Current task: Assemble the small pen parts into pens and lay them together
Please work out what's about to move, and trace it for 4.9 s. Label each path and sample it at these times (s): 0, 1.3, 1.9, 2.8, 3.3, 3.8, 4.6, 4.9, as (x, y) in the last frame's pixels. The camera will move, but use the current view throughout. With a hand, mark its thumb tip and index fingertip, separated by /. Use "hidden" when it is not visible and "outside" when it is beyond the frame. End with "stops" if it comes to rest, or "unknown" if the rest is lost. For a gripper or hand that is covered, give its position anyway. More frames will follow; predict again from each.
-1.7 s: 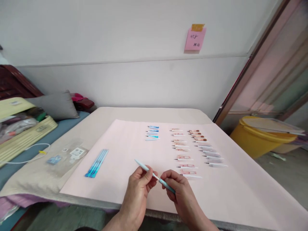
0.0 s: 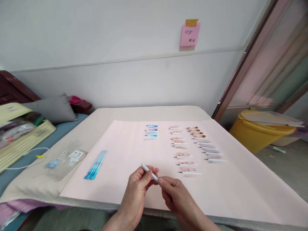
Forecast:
light blue pen front barrel with refill: (149, 171) (149, 172) (147, 173) (149, 170) (150, 168) (149, 169) (139, 162) (139, 161)
teal pen rear barrel: (164, 187) (164, 191) (162, 191) (163, 191) (162, 187) (167, 193) (154, 180) (154, 180)
left hand: (150, 170)/(154, 170) (151, 171)/(152, 173) (152, 171)/(151, 173) (153, 170)/(154, 174) (153, 169)/(157, 172) (153, 171)/(156, 173) (141, 162)/(142, 163) (141, 161)/(143, 162)
right hand: (160, 177)/(156, 189) (160, 177)/(157, 189) (160, 178)/(156, 189) (161, 175)/(156, 189) (162, 174)/(157, 189) (163, 174)/(159, 186) (161, 189)/(160, 188) (159, 190)/(158, 186)

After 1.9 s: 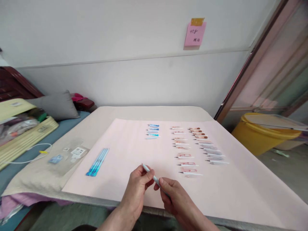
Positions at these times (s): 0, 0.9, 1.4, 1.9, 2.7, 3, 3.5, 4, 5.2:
light blue pen front barrel with refill: (149, 171) (151, 169) (152, 167) (151, 168) (141, 160) (141, 159) (127, 154) hidden (107, 156)
teal pen rear barrel: (164, 190) (165, 190) (163, 186) (168, 193) (156, 179) (156, 179) (123, 170) (90, 172) (101, 170)
left hand: (154, 170)/(153, 172) (155, 169)/(156, 173) (155, 168)/(159, 171) (155, 170)/(158, 173) (143, 160)/(144, 161) (144, 160)/(145, 161) (126, 159)/(126, 158) (106, 158)/(107, 157) (149, 182)/(146, 176)
right hand: (162, 177)/(158, 188) (163, 174)/(158, 188) (164, 174)/(159, 187) (165, 174)/(160, 185) (162, 188)/(161, 187) (161, 189)/(160, 185) (157, 189)/(158, 188) (158, 191)/(158, 194) (156, 191)/(157, 193)

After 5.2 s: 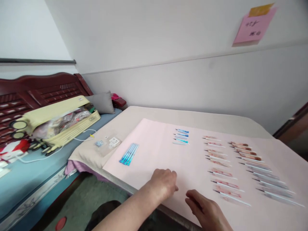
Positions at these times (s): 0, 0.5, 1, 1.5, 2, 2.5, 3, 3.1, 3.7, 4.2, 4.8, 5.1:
light blue pen front barrel: (180, 144) (180, 144) (179, 144) (178, 146) (180, 168) (179, 178) (175, 181) (173, 179) (157, 157) (161, 159) (177, 171) (176, 171)
white pen refill: (181, 141) (181, 141) (180, 141) (179, 145) (181, 166) (183, 175) (183, 175) (183, 175) (175, 174) (175, 174) (184, 180) (183, 179)
teal pen rear barrel: (182, 140) (182, 140) (181, 140) (178, 145) (180, 164) (185, 167) stops
left hand: (177, 186)/(174, 180) (177, 191)/(178, 184) (172, 182)/(175, 178) (172, 183)/(174, 177) (170, 179)/(171, 174) (169, 159)/(168, 156) (177, 177)/(176, 177) (174, 172)/(173, 173) (157, 153)/(157, 153) (162, 155)/(161, 155) (178, 167)/(179, 170) (178, 166)/(178, 169)
right hand: (187, 198)/(187, 201) (183, 180)/(183, 187) (184, 145)/(182, 141) (179, 146)/(177, 144) (183, 169)/(179, 164) (189, 184)/(187, 183) (182, 185)/(182, 187) (183, 183)/(184, 185) (187, 182)/(187, 185) stops

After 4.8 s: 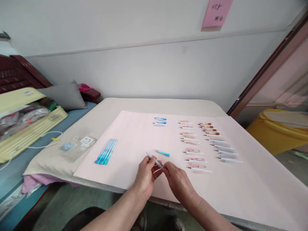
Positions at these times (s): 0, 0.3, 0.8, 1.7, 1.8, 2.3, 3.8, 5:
light blue pen front barrel: (154, 160) (154, 160) (148, 158) (116, 135) (114, 134) (113, 134) (118, 137) (150, 153)
white pen refill: (161, 167) (160, 167) (157, 164) (129, 136) (127, 136) (127, 135) (131, 138) (157, 162)
teal pen rear barrel: (163, 153) (163, 153) (163, 153) (163, 153) (163, 153) (163, 153) (160, 154) (165, 173)
left hand: (155, 157)/(156, 159) (154, 156)/(155, 159) (150, 155)/(148, 156) (117, 134)/(116, 134) (115, 133)/(114, 133) (113, 133)/(113, 133) (118, 136)/(117, 136) (152, 151)/(153, 152)
right hand: (164, 167)/(165, 172) (164, 168)/(165, 171) (165, 162)/(166, 168) (151, 126)/(152, 126) (151, 125)/(152, 127) (152, 137)/(152, 139) (160, 155)/(159, 154) (169, 178)/(165, 178)

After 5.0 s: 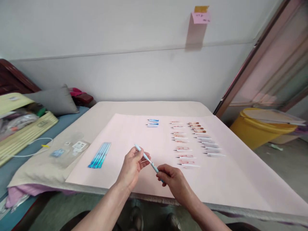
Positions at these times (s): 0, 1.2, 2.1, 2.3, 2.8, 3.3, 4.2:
light blue pen front barrel: (141, 152) (151, 157) stops
teal pen rear barrel: (157, 171) (165, 169) (160, 169) (159, 169) (159, 169) (161, 174) (161, 169)
left hand: (143, 150)/(144, 151) (154, 157)/(156, 158) (152, 158)/(151, 155) (151, 156)/(150, 155) (151, 156)/(149, 155) (152, 158)/(151, 156) (152, 156)/(153, 160)

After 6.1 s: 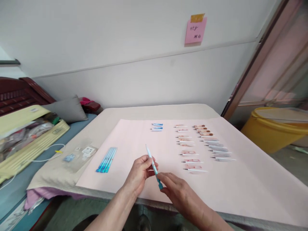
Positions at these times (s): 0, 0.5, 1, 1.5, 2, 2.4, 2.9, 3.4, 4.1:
light blue pen front barrel: (149, 153) (152, 155) (120, 152) (117, 152) (117, 152) (116, 154) stops
teal pen rear barrel: (158, 179) (154, 180) (111, 168) stops
blue pen rear barrel: (158, 128) (158, 128) (158, 128) (158, 128) (158, 128) (158, 128) (158, 128) (155, 131) (153, 152)
white pen refill: (156, 130) (156, 130) (156, 130) (156, 130) (156, 130) (156, 130) (156, 130) (154, 131) (153, 153)
left hand: (153, 158)/(155, 161) (154, 161)/(156, 164) (118, 155)/(118, 156) (115, 156)/(114, 156) (117, 155)/(116, 155) (136, 154)/(134, 156) (137, 154)/(137, 154) (135, 151)/(136, 151) (133, 149)/(132, 150)
right hand: (165, 189)/(155, 179) (163, 195)/(154, 188) (163, 194)/(161, 195) (167, 195)/(164, 198) (166, 195)/(165, 199) (163, 192)/(161, 194) (157, 140)/(156, 137) (154, 131)/(154, 129) (155, 153)/(153, 149)

